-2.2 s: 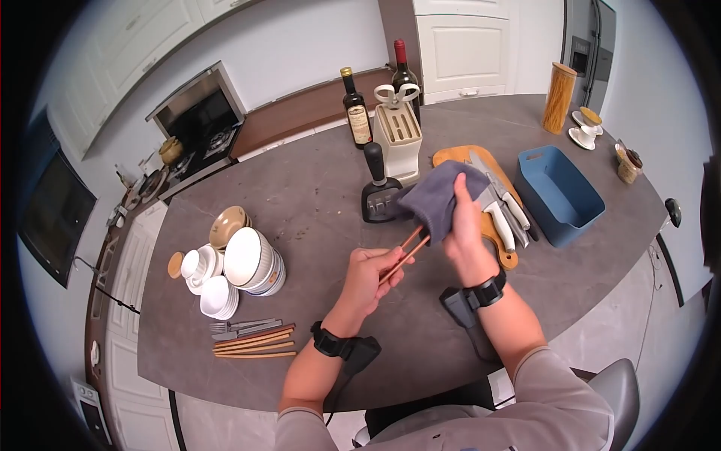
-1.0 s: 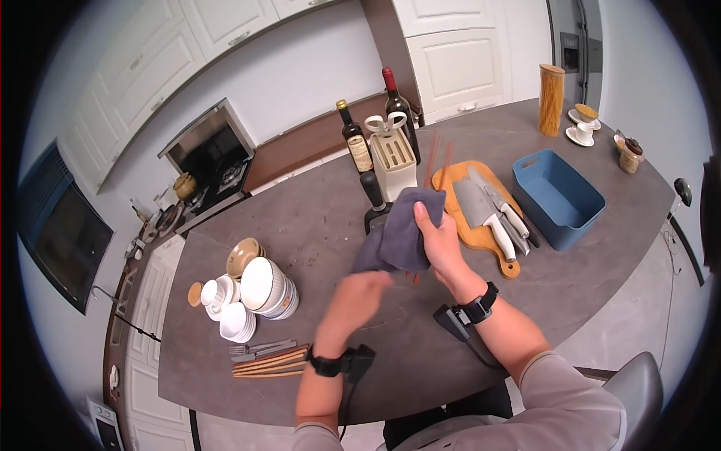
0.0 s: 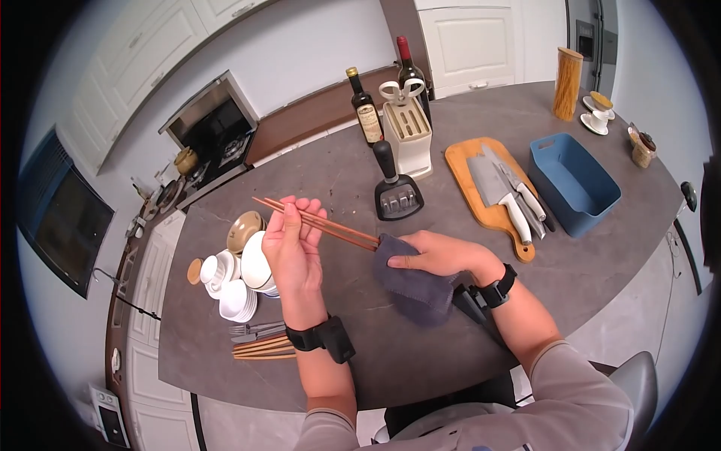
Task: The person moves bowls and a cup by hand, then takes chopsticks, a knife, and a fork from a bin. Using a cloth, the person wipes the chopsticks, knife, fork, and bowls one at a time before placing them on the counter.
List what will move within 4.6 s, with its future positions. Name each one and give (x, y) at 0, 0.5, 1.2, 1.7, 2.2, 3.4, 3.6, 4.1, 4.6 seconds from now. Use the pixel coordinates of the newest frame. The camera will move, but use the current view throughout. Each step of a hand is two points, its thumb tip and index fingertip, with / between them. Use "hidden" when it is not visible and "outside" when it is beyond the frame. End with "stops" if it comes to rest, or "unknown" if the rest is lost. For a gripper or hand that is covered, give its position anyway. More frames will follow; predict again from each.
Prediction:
gray-purple cloth: (415, 286) (426, 213) (438, 194) (443, 189) (429, 196) (445, 200) (467, 189) (487, 184) (430, 195)
pair of reddish-brown chopsticks: (344, 232) (448, 211) (457, 182) (455, 190) (444, 196) (436, 190) (454, 203) (462, 217) (437, 193)
left hand: (286, 205)/(294, 197) (341, 204)/(346, 196) (420, 241)/(426, 260) (417, 238)/(422, 242) (413, 232)/(418, 253) (425, 235)/(424, 239) (430, 238)/(427, 245) (435, 233)/(445, 252) (418, 231)/(415, 227)
right hand: (390, 262)/(390, 258) (447, 169)/(428, 176) (465, 160)/(441, 160) (469, 158)/(450, 157) (455, 163)/(435, 164) (463, 165)/(440, 157) (482, 155)/(462, 149) (494, 153)/(482, 152) (455, 164)/(434, 167)

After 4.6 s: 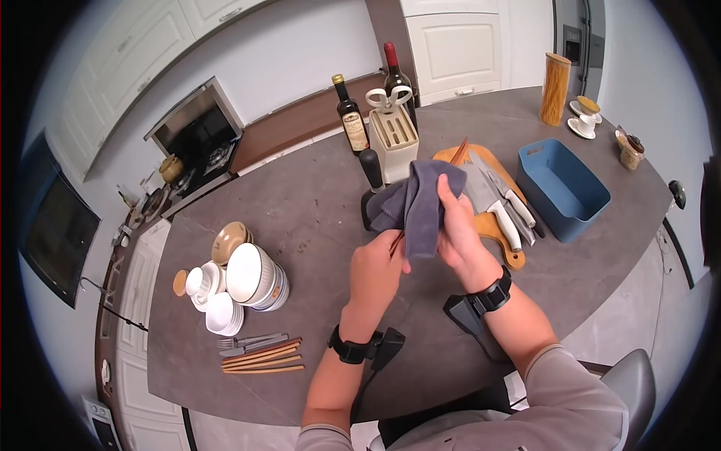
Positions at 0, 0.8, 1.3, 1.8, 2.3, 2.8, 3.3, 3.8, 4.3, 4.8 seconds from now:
gray-purple cloth: (419, 205) (402, 215) (424, 201) (429, 207) (441, 206) (415, 209) (401, 227) (369, 275) (347, 302) (354, 284)
pair of reddish-brown chopsticks: (426, 203) (433, 195) (414, 234) (413, 237) (403, 225) (399, 248) (396, 275) (378, 265) (356, 280) (371, 312)
left hand: (407, 242)/(404, 239) (409, 236)/(411, 239) (391, 241)/(391, 266) (388, 243)/(391, 264) (368, 238)/(374, 256) (380, 260)/(385, 278) (378, 296)/(389, 311) (380, 306)/(394, 315) (355, 328)/(367, 337) (358, 333)/(378, 346)
right hand: (445, 174)/(423, 176) (443, 174)/(420, 179) (459, 176)/(435, 178) (463, 184)/(432, 182) (448, 185)/(438, 185) (442, 181)/(422, 181) (419, 200)/(399, 207) (370, 243)/(358, 255) (347, 269)/(336, 274) (367, 241)/(356, 253)

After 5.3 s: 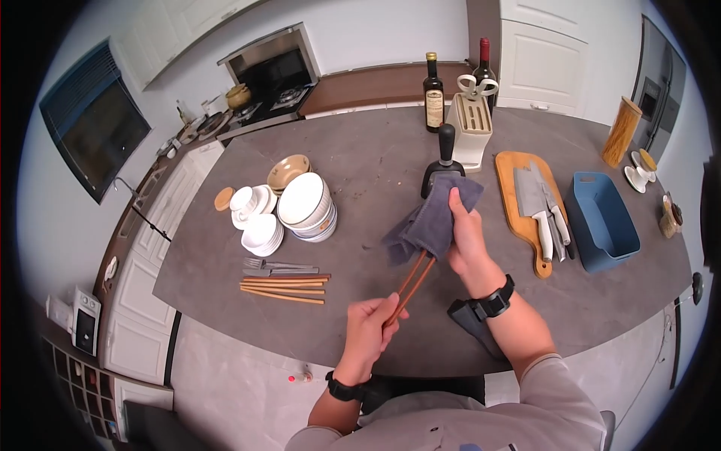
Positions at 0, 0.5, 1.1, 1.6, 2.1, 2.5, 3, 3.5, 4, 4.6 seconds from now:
gray-purple cloth: (433, 220) (436, 224) (418, 232) (389, 261) (372, 280) (375, 266) (368, 277) (363, 277) (417, 268) (437, 253)
pair of reddish-brown chopsticks: (420, 268) (421, 274) (425, 268) (426, 237) (417, 230) (384, 254) (388, 248) (372, 257) (360, 276) hidden
left hand: (392, 291)/(401, 316) (398, 286)/(407, 308) (398, 284)/(408, 306) (386, 295)/(393, 311) (364, 297)/(378, 299) (357, 259)/(360, 251) (320, 250)/(324, 242) (314, 257)/(319, 251) (323, 269)/(324, 262) (428, 298)/(422, 263)
right hand: (452, 188)/(435, 193) (451, 201)/(434, 203) (441, 203)/(427, 208) (412, 225)/(398, 234) (391, 245)/(380, 257) (390, 289)/(393, 280) (401, 289)/(401, 276) (396, 291)/(400, 277) (416, 247)/(431, 222) (534, 250)/(533, 249)

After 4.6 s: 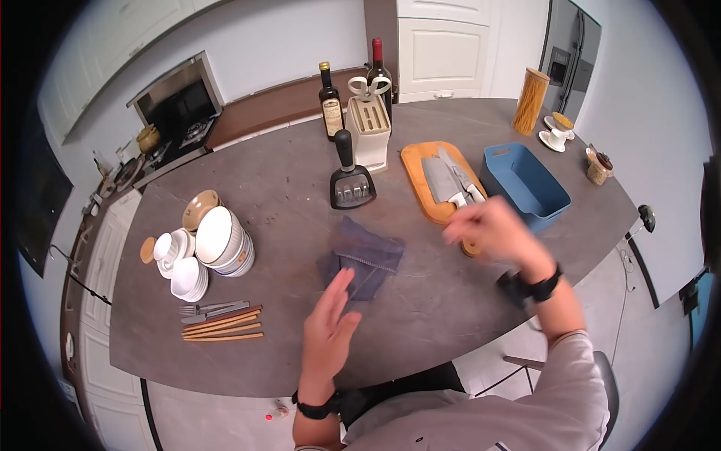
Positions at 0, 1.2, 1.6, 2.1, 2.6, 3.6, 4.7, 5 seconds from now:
gray-purple cloth: (363, 258) (363, 258) (363, 258) (363, 258) (363, 258) (355, 262) (343, 268) (334, 244)
pair of light wooden chopsticks: (224, 335) (224, 335) (224, 335) (224, 335) (214, 358) (267, 297) (344, 236) (342, 223)
left hand: (354, 307)/(340, 274) (286, 365)/(290, 356) (229, 352)/(232, 346) (247, 371)/(238, 358) (245, 372)/(248, 358) (308, 340)/(312, 320) (359, 259)/(366, 247) (355, 262)/(364, 271)
right hand: (453, 233)/(453, 232) (548, 187)/(556, 178) (389, 286)/(385, 277) (255, 343)/(244, 330) (270, 349)/(263, 345) (361, 244)/(365, 236) (343, 235)/(332, 225) (336, 231)/(329, 224)

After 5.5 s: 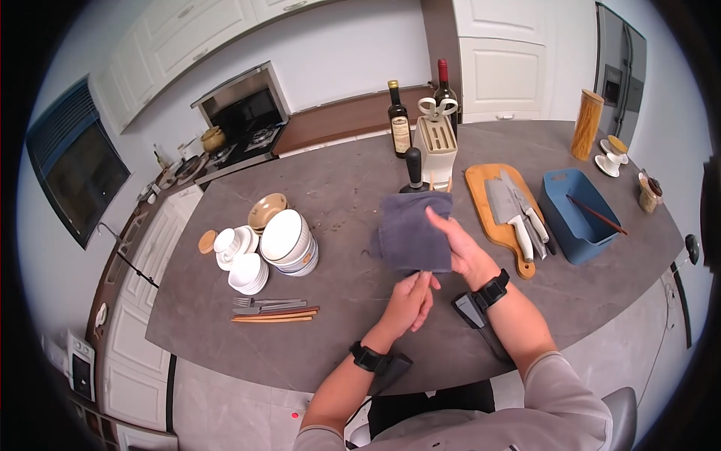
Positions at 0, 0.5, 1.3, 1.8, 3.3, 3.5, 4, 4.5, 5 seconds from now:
gray-purple cloth: (412, 231) (437, 204) (426, 204) (462, 193) (455, 192) (438, 206) (394, 278) (378, 309) (394, 311)
pair of light wooden chopsticks: (425, 245) (458, 197) (458, 188) (454, 220) (442, 225) (430, 234) (406, 278) (390, 299) (410, 298)
left hand: (426, 273)/(432, 298) (435, 246)/(438, 265) (429, 244)/(433, 261) (431, 241)/(425, 267) (417, 244)/(409, 273) (414, 254)/(406, 282) (397, 308)/(400, 332) (389, 333)/(395, 355) (401, 332)/(409, 353)
right hand: (434, 205)/(415, 210) (472, 180)/(437, 181) (457, 191)/(437, 177) (484, 174)/(467, 173) (472, 177)/(457, 174) (454, 190)/(439, 191) (412, 250)/(398, 252) (382, 285)/(373, 287) (402, 288)/(394, 290)

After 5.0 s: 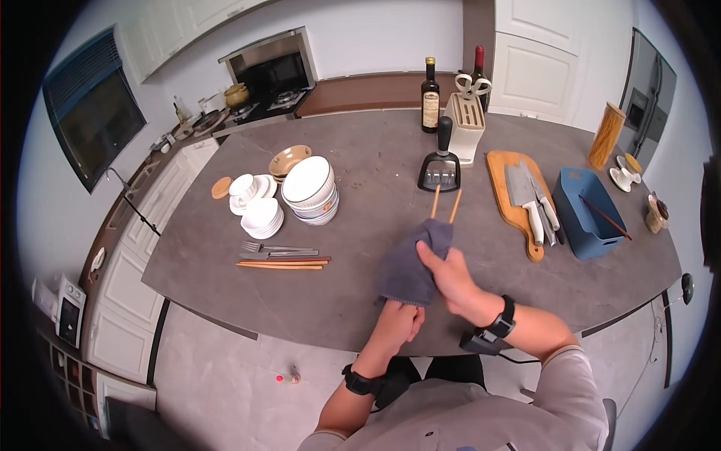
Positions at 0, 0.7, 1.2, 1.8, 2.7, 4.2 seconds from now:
gray-purple cloth: (411, 264) (423, 262) (427, 246) (447, 211) (425, 234) (412, 259)
pair of light wooden chopsticks: (430, 250) (447, 248) (445, 247) (437, 258) (437, 246) (393, 256)
left hand: (416, 286)/(420, 309) (432, 281)/(436, 303) (429, 282)/(432, 307) (419, 282)/(419, 311) (422, 280)/(422, 309) (366, 240)/(381, 253)
right hand: (424, 241)/(413, 244) (437, 246)/(426, 251) (443, 218)/(433, 225) (459, 193)/(446, 198) (442, 206)/(431, 209) (428, 256)/(425, 251)

